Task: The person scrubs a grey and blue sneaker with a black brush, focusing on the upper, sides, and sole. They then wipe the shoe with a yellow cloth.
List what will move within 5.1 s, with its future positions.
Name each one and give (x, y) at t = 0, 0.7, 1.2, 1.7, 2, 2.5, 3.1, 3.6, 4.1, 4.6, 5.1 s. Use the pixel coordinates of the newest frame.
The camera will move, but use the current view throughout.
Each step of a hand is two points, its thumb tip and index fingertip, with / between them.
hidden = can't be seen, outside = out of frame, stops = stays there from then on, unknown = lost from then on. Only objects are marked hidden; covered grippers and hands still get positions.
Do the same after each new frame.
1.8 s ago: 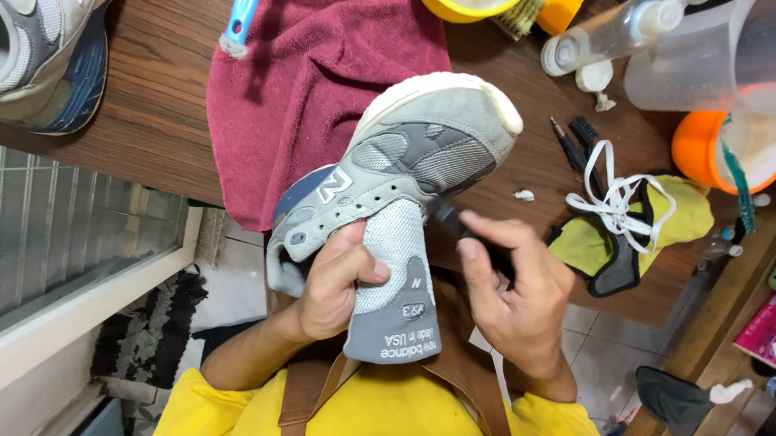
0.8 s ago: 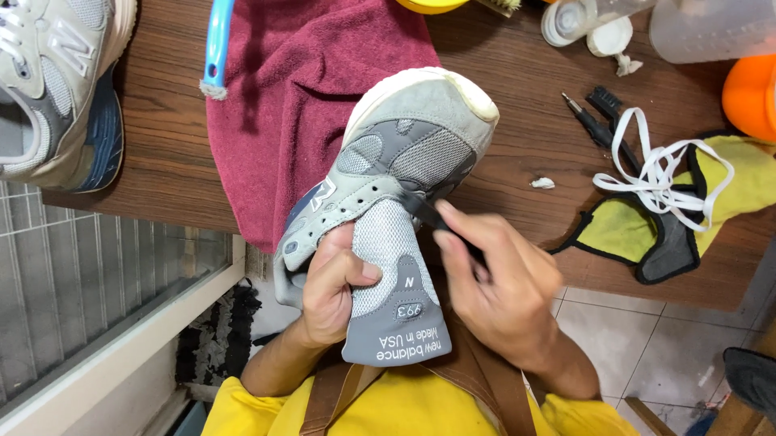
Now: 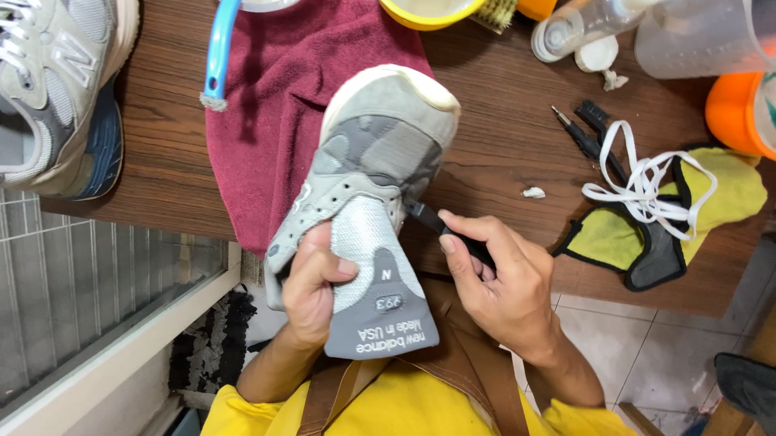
grey and blue unlaced sneaker: (361, 191) (373, 195) (367, 190) (361, 206) (416, 285) (427, 311) (417, 313) (419, 316) (412, 317) (417, 318) (421, 324)
long black scrubbing brush: (451, 235) (430, 223) (447, 238) (479, 272) (633, 363) (499, 297) (473, 295) (517, 192) (447, 283) (486, 216) (467, 244)
left hand: (360, 270)/(372, 243) (362, 257)/(377, 229) (352, 257)/(347, 268) (375, 291)/(382, 262) (386, 346)/(420, 347) (398, 345)/(372, 333) (384, 352)/(361, 330) (379, 350)/(360, 330) (372, 351)/(360, 329) (371, 346)/(358, 329) (377, 348)/(362, 323)
right hand: (449, 235)/(442, 221) (426, 223)/(424, 204) (438, 240)/(435, 223) (474, 273)/(465, 262) (649, 343)/(627, 317) (428, 338)/(453, 329) (407, 334)/(459, 337) (442, 199)/(495, 217) (389, 312)/(436, 314) (437, 208)/(483, 237) (411, 271)/(447, 278)

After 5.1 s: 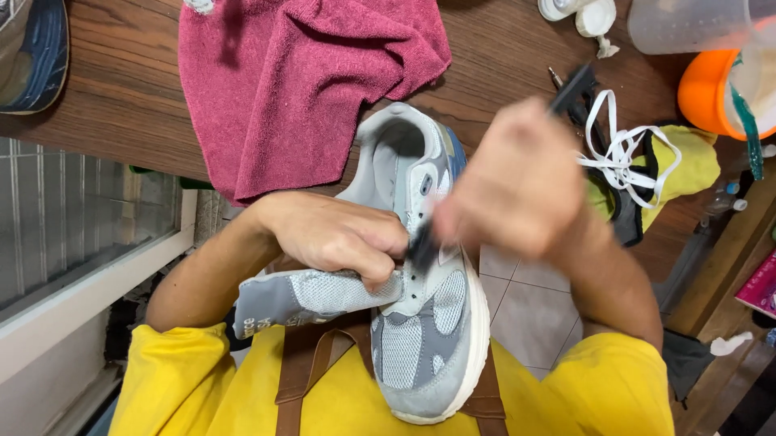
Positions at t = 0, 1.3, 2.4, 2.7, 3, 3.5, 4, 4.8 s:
grey and blue unlaced sneaker: (424, 266) (418, 258) (438, 255) (438, 253) (439, 254) (440, 256) (434, 255) (426, 257)
long black scrubbing brush: (500, 170) (492, 181) (560, 124) (555, 123) (550, 138) (561, 120) (501, 193) (534, 111)
left hand: (378, 289)/(362, 264) (400, 220)/(370, 233) (441, 201)/(415, 236) (435, 197)/(415, 239) (439, 195)/(416, 238) (434, 197)/(409, 242) (431, 197)/(406, 243) (417, 198)/(407, 218)
right hand: (440, 194)/(470, 208) (427, 210)/(472, 221) (506, 109)/(530, 145) (501, 110)/(527, 146) (509, 121)/(537, 169) (513, 95)/(537, 144) (446, 204)/(484, 221) (493, 84)/(512, 132)

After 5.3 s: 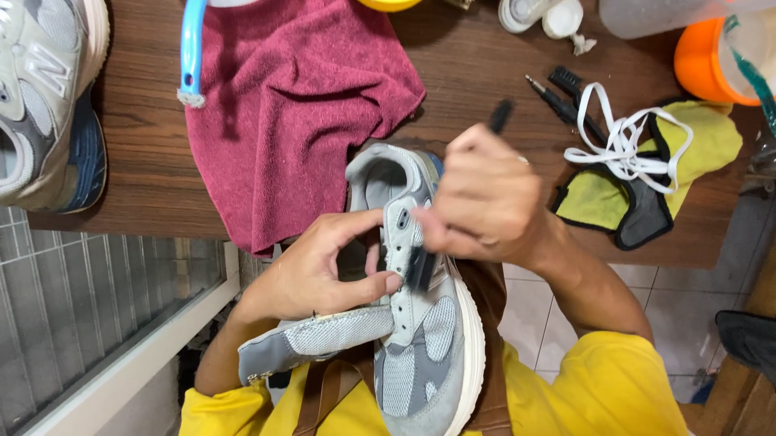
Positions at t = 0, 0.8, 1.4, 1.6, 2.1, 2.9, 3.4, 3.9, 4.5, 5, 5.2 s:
grey and blue unlaced sneaker: (418, 291) (416, 294) (421, 291) (421, 279) (398, 223) (398, 219) (393, 215) (394, 216) (395, 216) (391, 220) (391, 223)
long black scrubbing brush: (461, 196) (478, 108) (489, 112) (460, 166) (482, 134) (474, 138) (451, 171) (485, 134) (485, 132) (451, 181) (483, 119)
left hand: (402, 281)/(419, 228) (410, 272)/(398, 264) (416, 273)/(401, 275) (417, 266)/(412, 261) (404, 239)/(408, 220) (402, 248)/(383, 256) (394, 250)/(401, 235) (394, 252)/(400, 218) (393, 256)/(397, 228) (389, 258)/(405, 213) (397, 255)/(401, 237)
right hand: (412, 212)/(442, 225) (431, 100)/(457, 130) (435, 101)/(470, 137) (408, 164)/(446, 193) (437, 119)/(474, 164) (428, 123)/(452, 166) (394, 167)/(432, 194) (445, 123)/(470, 161) (445, 117)/(463, 151) (407, 198)/(434, 213) (444, 111)/(468, 143)

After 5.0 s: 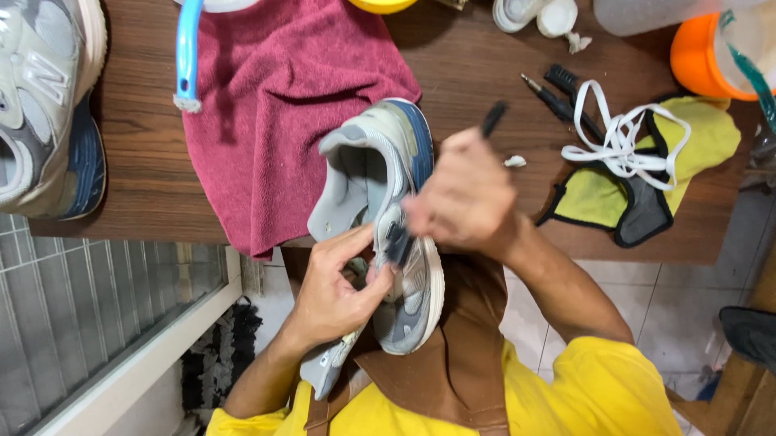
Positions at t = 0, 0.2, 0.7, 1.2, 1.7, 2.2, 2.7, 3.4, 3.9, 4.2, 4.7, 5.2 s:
long black scrubbing brush: (446, 184) (477, 122) (434, 182) (482, 143) (441, 174) (443, 182) (485, 126) (445, 192) (450, 192) (452, 193) (480, 129) (451, 183)
left hand: (387, 261)/(401, 216) (394, 258)/(398, 239) (375, 262)/(382, 265) (384, 275)/(385, 223) (389, 268)/(395, 244) (387, 274)/(388, 266) (395, 265)/(401, 243) (398, 264)/(396, 230) (397, 268)/(398, 217) (384, 273)/(396, 220) (391, 263)/(383, 219) (389, 269)/(371, 283)
right hand: (403, 201)/(430, 215) (438, 114)/(463, 145) (383, 201)/(418, 210) (435, 142)/(458, 165) (398, 195)/(419, 203) (388, 202)/(418, 219) (413, 122)/(457, 153) (383, 212)/(425, 225) (391, 214)/(431, 226) (396, 207)/(431, 222) (425, 123)/(458, 151) (453, 138)/(471, 179)

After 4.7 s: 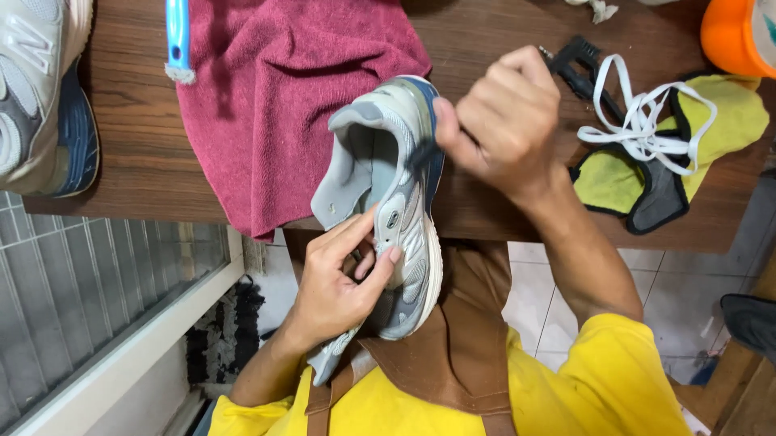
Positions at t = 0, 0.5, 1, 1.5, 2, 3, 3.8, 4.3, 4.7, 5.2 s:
grey and blue unlaced sneaker: (393, 208) (388, 209) (383, 218) (375, 211) (366, 222) (359, 222) (351, 220) (351, 220) (351, 243) (348, 239)
long black scrubbing brush: (495, 104) (461, 162) (501, 227) (508, 150) (477, 162) (439, 147) (435, 104) (399, 192) (410, 182) (444, 85)
left hand: (395, 247)/(387, 201) (393, 253)/(374, 267) (344, 227)/(365, 199) (341, 223)/(360, 194) (330, 230)/(355, 203) (327, 237)/(344, 205) (312, 228)/(330, 197) (315, 229)/(333, 197) (323, 240)/(347, 209) (309, 232)/(338, 209)
right hand: (435, 96)/(469, 128) (466, 114)/(483, 159) (504, 168)/(514, 211) (432, 153)/(480, 177) (428, 161)/(468, 189) (384, 166)/(390, 175) (368, 111)/(419, 124) (345, 231)/(384, 235) (354, 213)/(393, 221) (372, 102)/(421, 118)

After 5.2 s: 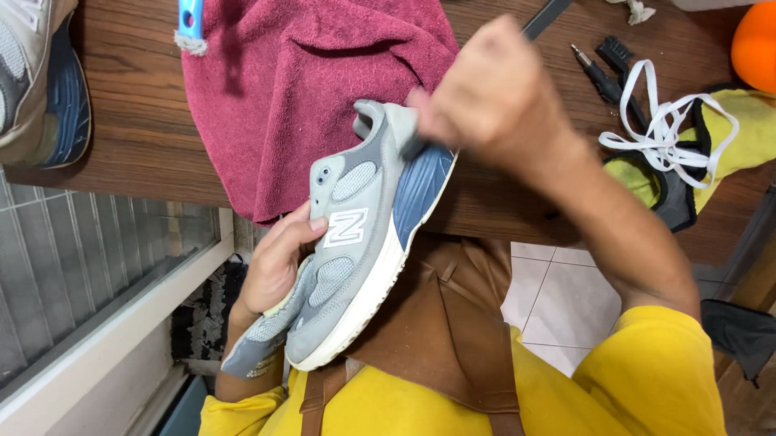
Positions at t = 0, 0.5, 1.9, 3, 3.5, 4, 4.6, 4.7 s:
grey and blue unlaced sneaker: (361, 230) (361, 230) (360, 226) (363, 220) (368, 214) (367, 211) (364, 201) (369, 200)
long black scrubbing brush: (485, 75) (449, 145) (453, 120) (439, 185) (498, 98) (460, 156) (481, 109) (505, 79)
left hand: (322, 221)/(351, 198) (328, 228)/(355, 204) (342, 225)/(359, 210) (349, 219)/(363, 206) (346, 213)/(360, 192) (348, 210)/(361, 203) (345, 199)/(363, 182) (347, 198)/(357, 193)
right hand: (405, 88)/(455, 109) (424, 173)/(428, 158) (410, 168)/(422, 149) (393, 232)/(397, 219) (435, 126)/(471, 104) (409, 217)/(416, 192) (423, 153)/(441, 135) (450, 108)/(472, 88)

